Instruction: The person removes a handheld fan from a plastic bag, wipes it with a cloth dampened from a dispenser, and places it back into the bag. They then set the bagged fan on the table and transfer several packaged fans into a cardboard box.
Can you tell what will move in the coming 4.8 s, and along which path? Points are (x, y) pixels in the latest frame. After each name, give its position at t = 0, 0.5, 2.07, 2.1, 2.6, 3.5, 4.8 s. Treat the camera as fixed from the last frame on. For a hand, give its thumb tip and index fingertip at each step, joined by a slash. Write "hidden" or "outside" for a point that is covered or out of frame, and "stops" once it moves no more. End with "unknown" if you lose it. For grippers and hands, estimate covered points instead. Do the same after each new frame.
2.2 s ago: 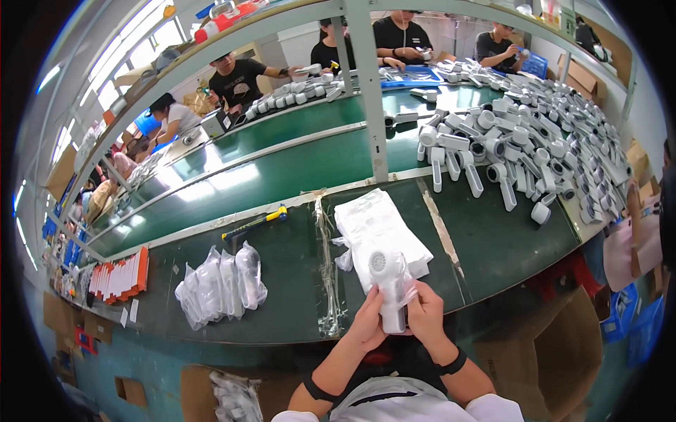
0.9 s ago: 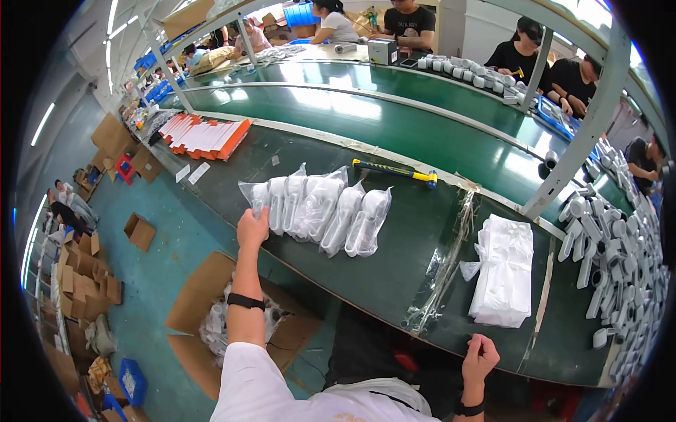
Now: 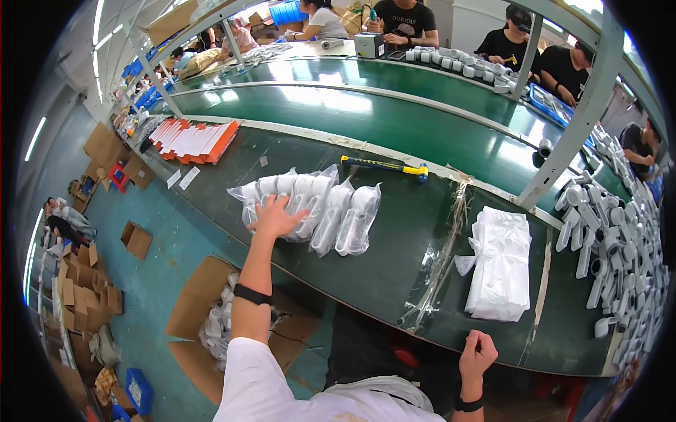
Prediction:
white handheld fan in plastic bag: (248, 203) (251, 198) (252, 197) (252, 198) (242, 200) (199, 357) hidden
bunch of bagged white fans: (297, 200) (296, 202) (297, 192) (296, 192) (285, 190) (211, 331) hidden
pair of bagged white fans: (346, 218) (346, 218) (346, 218) (346, 218) (346, 218) (346, 218) (360, 210)
left hand: (307, 214)/(283, 197) (297, 215)/(286, 200) (305, 215)/(288, 200) (305, 215)/(288, 200) (295, 215)/(278, 204) (227, 340)/(214, 344) (365, 233)/(332, 198)
right hand: (474, 332)/(472, 334) (473, 332)/(471, 334) (474, 331)/(473, 334) (474, 331)/(473, 334) (477, 331)/(476, 333) (492, 325)/(493, 326) (475, 328)/(476, 329)

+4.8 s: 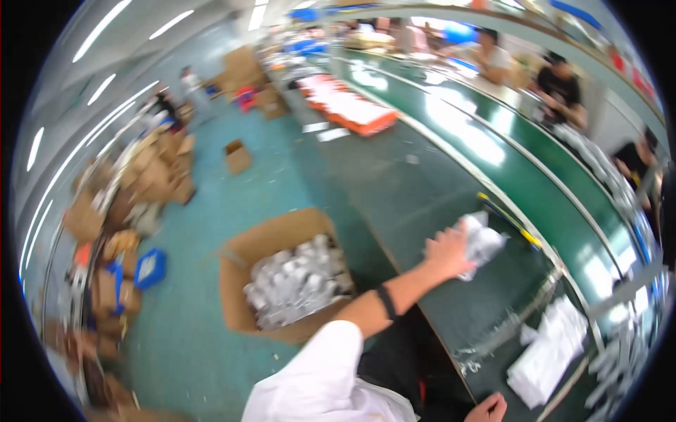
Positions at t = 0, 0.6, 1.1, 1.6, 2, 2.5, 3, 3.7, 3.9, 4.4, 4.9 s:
pair of bagged white fans: (475, 243) (463, 238) (328, 221) (277, 253) hidden hidden hidden hidden hidden hidden hidden
left hand: (468, 265)/(458, 221) (453, 257)/(454, 227) (335, 239)/(312, 222) (282, 260)/(270, 251) (280, 237)/(276, 231) (385, 225)/(383, 216) (447, 269)/(446, 259) stops
right hand: (498, 393)/(497, 395) (504, 387)/(503, 389) (507, 390)/(505, 394) (503, 400)/(500, 403) (496, 394)/(493, 398) (486, 387)/(484, 390) outside unknown

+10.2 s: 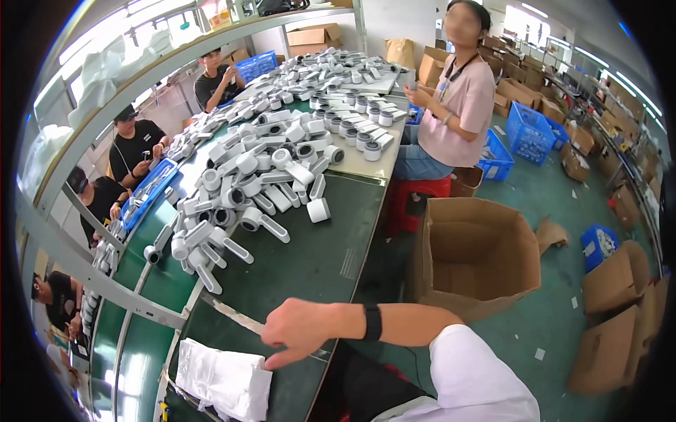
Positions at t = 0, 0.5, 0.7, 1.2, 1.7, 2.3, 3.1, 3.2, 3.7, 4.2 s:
right hand: (276, 351)/(291, 332) (297, 290)/(309, 297) (300, 278)/(309, 291) (308, 230)/(317, 241) (301, 250)/(308, 252) (280, 365)/(278, 360) (295, 315)/(299, 314) stops

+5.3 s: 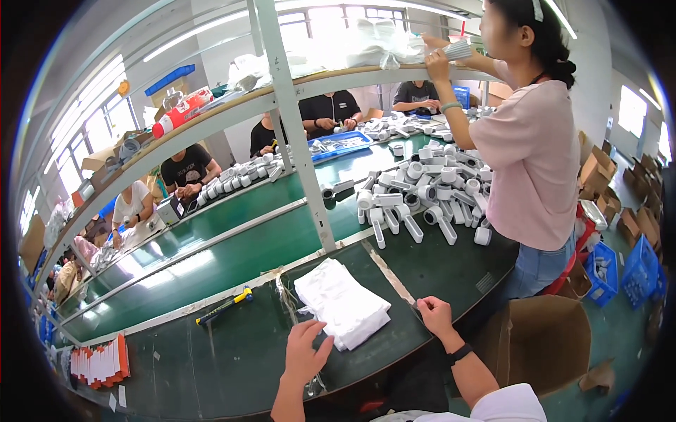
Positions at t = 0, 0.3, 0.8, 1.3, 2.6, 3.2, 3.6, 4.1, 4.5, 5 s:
white dispenser bottle with metal cap: hidden hidden (462, 43) (462, 43) (473, 249) (479, 249) stops
left hand: (329, 339)/(322, 325) (327, 339)/(319, 326) (287, 373)/(279, 365) (283, 374)/(279, 369) (285, 376)/(280, 371) (294, 372)/(288, 368) (287, 376)/(283, 373) (283, 375)/(280, 372) stops
right hand: (420, 300)/(421, 303) (421, 301)/(422, 305) (455, 251)/(461, 241) (457, 246)/(475, 233) (478, 259)/(497, 249) (419, 304)/(421, 298) (411, 309)/(414, 305) (408, 309)/(411, 305) (420, 306)/(422, 300) (439, 306)/(444, 296)

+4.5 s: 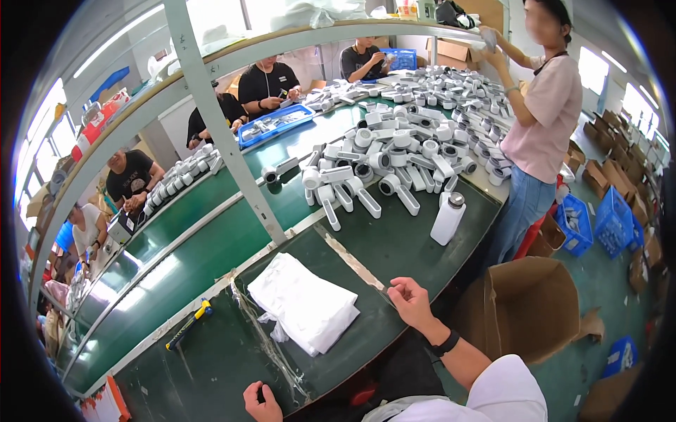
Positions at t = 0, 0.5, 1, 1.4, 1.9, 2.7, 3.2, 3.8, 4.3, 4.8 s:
white dispenser bottle with metal cap: (448, 218) (448, 218) (448, 218) (448, 218) (448, 218) (389, 249) stops
small white cloth: hidden (465, 158) (465, 158) (434, 211) (486, 242) (440, 290) (377, 342) (454, 243) hidden hidden
white handheld fan: (449, 196) (449, 196) (449, 196) (449, 196) (449, 196) (449, 196) (449, 196) (449, 196) (454, 197) (440, 324)
left hand: (263, 387)/(259, 384) (262, 387)/(258, 384) (262, 387)/(258, 384) (261, 389)/(258, 386) (264, 388)/(259, 385) (259, 388)/(255, 385) (256, 387)/(251, 385) (258, 388)/(253, 386) (259, 389)/(254, 386) (335, 403)/(304, 376)
right hand: (390, 289)/(391, 282) (412, 286)/(415, 275) (469, 234)/(474, 230) (457, 225)/(454, 217) (499, 229)/(493, 225) (381, 263)/(401, 242) (364, 348)/(342, 335) (450, 232)/(457, 234) (448, 207)/(463, 203) (464, 331)/(446, 309)

